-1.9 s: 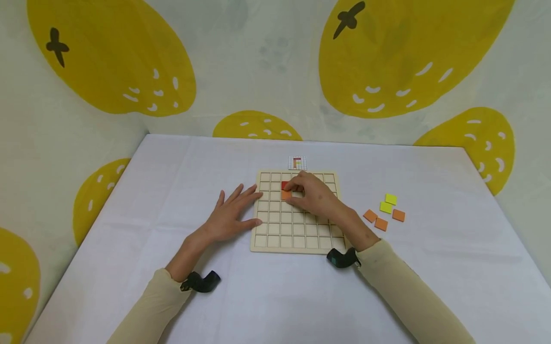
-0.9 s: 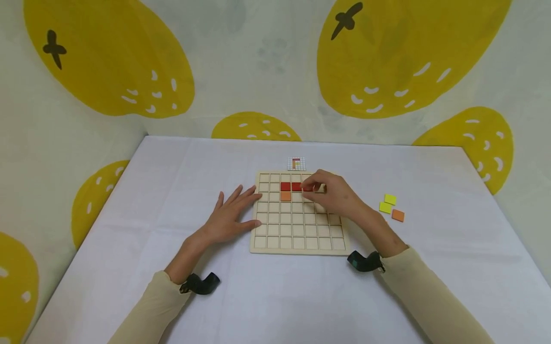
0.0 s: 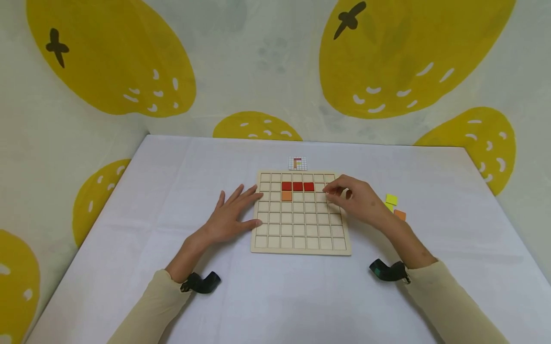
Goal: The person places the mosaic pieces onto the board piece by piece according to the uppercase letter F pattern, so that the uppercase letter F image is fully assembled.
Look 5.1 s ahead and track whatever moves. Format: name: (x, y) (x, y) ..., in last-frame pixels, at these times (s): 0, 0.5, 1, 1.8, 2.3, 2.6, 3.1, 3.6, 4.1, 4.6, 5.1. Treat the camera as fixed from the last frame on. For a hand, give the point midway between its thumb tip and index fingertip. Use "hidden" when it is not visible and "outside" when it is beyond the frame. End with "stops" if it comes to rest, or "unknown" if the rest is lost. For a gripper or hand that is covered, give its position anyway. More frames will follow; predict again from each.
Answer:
orange square tile: (371, 217) (371, 217) (371, 217) (371, 217) (371, 217) (371, 217) (371, 216) (366, 215) (362, 210) (351, 200) (338, 198)
right hand: (332, 196) (344, 198) (355, 202) (369, 207) (378, 212) (382, 215) (378, 218) (377, 218) (369, 214) (359, 203) (344, 201)

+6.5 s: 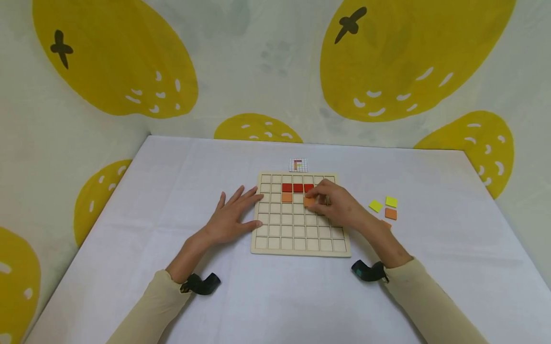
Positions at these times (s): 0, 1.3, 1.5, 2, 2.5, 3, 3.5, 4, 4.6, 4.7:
orange square tile: (309, 202) (290, 206) stops
right hand: (312, 204) (293, 209) (291, 209) (290, 210) (292, 209) (306, 204) (322, 202) (336, 203) (356, 202) (358, 202)

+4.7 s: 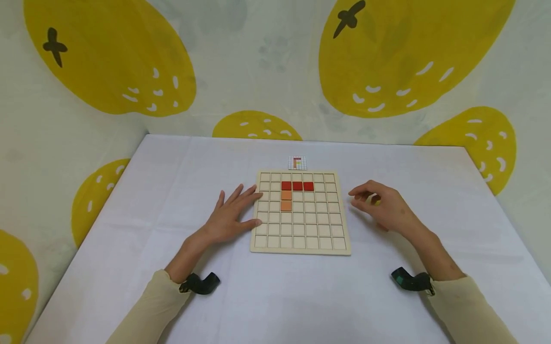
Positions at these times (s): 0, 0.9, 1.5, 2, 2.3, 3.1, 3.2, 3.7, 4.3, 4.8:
orange square tile: (391, 211) (391, 211) (391, 211) (391, 211) (391, 210) (387, 204) (384, 202) (365, 194) (347, 195) (333, 196)
right hand: (358, 200) (382, 203) (392, 208) (403, 212) (401, 213) (395, 207) (392, 205) (373, 196) (353, 197) (338, 198)

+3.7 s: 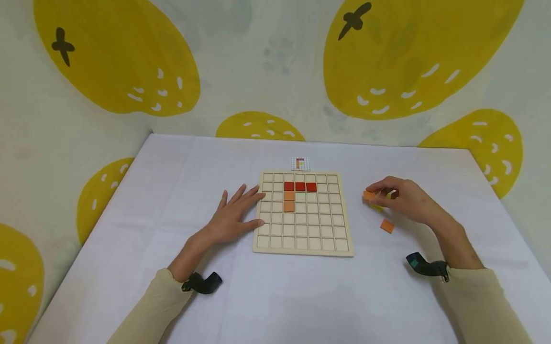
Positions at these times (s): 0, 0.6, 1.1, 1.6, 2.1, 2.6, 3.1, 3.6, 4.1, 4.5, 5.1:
orange square tile: (368, 196) (350, 196) (336, 198) (324, 201) (315, 203) (299, 209) (291, 215) stops
right hand: (377, 198) (356, 198) (341, 200) (329, 204) (319, 207) (304, 214) (295, 219) (292, 220) (292, 221) (295, 219) (312, 214)

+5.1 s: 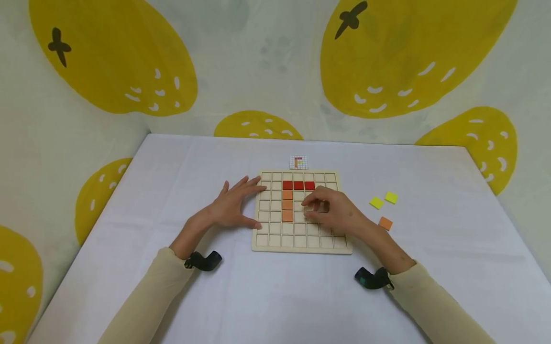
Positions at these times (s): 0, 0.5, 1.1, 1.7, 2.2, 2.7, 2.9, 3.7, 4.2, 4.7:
orange square tile: (385, 223) (385, 223) (385, 223) (385, 223) (385, 223) (385, 223) (384, 224) (382, 221) (368, 213) (354, 209)
right hand: (310, 212) (330, 208) (349, 208) (368, 209) (380, 211) (389, 219) (390, 223) (388, 223) (375, 216) (359, 211)

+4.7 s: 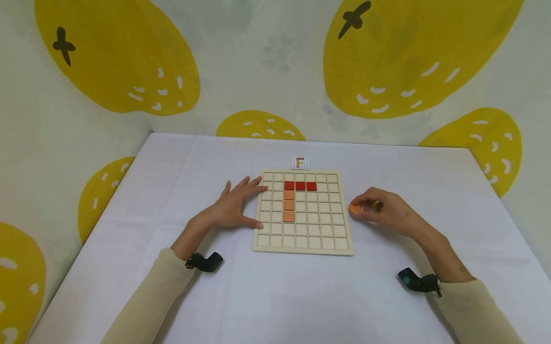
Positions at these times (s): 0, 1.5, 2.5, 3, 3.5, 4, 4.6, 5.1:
orange square tile: (356, 209) (314, 213) (293, 221) (289, 228) stops
right hand: (361, 212) (318, 217) (297, 225) (293, 232) (293, 231) (309, 219) (332, 210) (349, 205)

